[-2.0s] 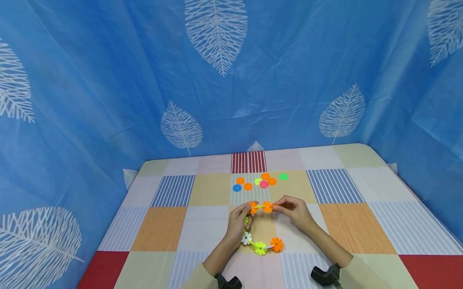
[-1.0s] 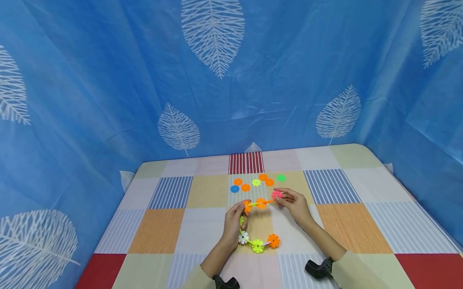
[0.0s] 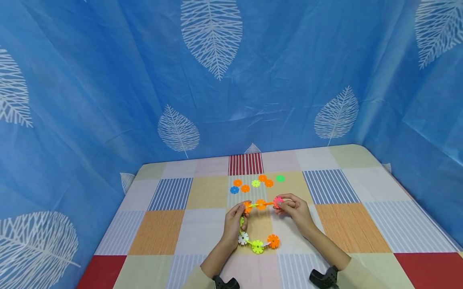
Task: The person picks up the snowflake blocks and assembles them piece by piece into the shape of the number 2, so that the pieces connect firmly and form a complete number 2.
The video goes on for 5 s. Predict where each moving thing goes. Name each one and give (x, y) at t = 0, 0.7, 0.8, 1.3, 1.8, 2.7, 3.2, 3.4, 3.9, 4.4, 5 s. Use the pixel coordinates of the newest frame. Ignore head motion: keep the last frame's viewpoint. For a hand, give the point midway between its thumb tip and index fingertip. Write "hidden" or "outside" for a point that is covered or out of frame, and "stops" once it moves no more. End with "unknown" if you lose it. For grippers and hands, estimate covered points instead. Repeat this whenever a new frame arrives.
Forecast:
green snowflake block: (280, 179) (280, 179) (280, 179) (280, 179) (287, 190) (285, 200) (284, 204) (283, 204) (278, 200) stops
orange snowflake block: (269, 183) (269, 183) (269, 183) (269, 183) (269, 183) (269, 183) (269, 183) (269, 183) (269, 183) (284, 188) (285, 200)
right hand: (280, 201) (277, 203) (278, 200) (284, 177) (288, 191) (287, 203) (285, 207) (284, 208) (276, 182) (284, 188) (287, 199)

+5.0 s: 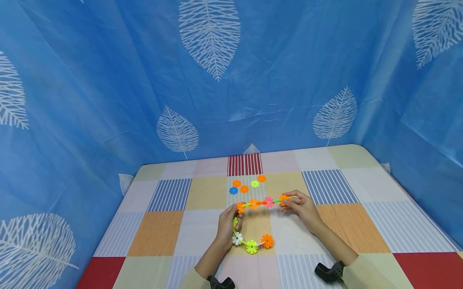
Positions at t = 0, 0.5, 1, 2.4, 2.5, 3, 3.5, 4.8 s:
chain of linked snowflake blocks: (241, 208) (243, 209) (217, 193) (249, 194) (250, 196) (256, 189) (274, 173) (276, 192)
pink snowflake block: (268, 202) (269, 203) (244, 182) (279, 206) (279, 211) (283, 211) (281, 202) (265, 213)
green snowflake block: (276, 201) (277, 203) (251, 179) (287, 210) (287, 216) (290, 216) (284, 211) (260, 218)
orange snowflake block: (284, 201) (284, 202) (259, 177) (296, 215) (295, 221) (296, 224) (284, 220) (257, 225)
left hand: (241, 205) (242, 208) (217, 192) (251, 193) (251, 195) (246, 185) stops
right hand: (286, 200) (285, 200) (268, 186) (269, 193) (267, 198) (272, 197) (282, 181) (282, 200)

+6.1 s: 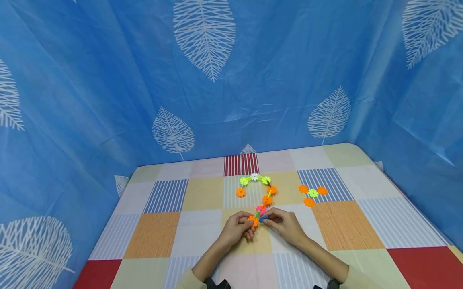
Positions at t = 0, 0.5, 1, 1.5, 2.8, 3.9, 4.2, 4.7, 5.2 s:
orange snowflake block: (303, 189) (303, 189) (303, 189) (304, 189) (268, 217) (267, 221) stops
right hand: (266, 221) (263, 222) (263, 225) (303, 188) (272, 216) (270, 219) (291, 204) (308, 204) (307, 205)

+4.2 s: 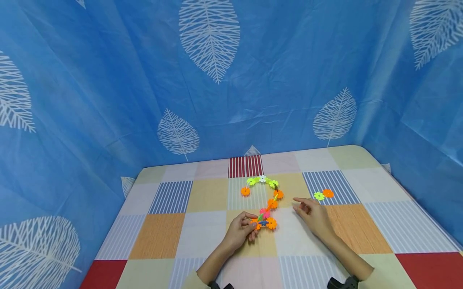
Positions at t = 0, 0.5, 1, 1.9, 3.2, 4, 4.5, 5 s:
orange snowflake block: (315, 206) (316, 206) (317, 207) (279, 219) stops
orange snowflake block: (328, 193) (328, 193) (328, 193) (328, 193) (328, 192) (289, 216) (284, 220) (285, 223)
right hand: (296, 206) (313, 206) (313, 207) (282, 220) (331, 193) (292, 213) (287, 219) (294, 209)

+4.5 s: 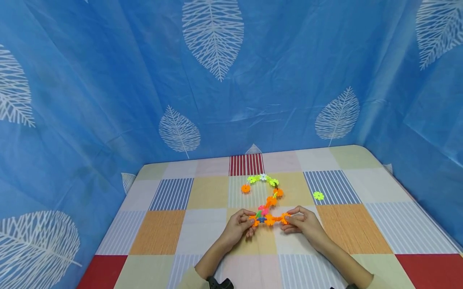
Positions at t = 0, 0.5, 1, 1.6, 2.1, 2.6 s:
neon yellow snowflake block: (318, 196) (318, 196) (317, 199) (291, 211) (289, 215) (288, 215)
right hand: (288, 218) (295, 208) (316, 200) (294, 213) (291, 220) (289, 219)

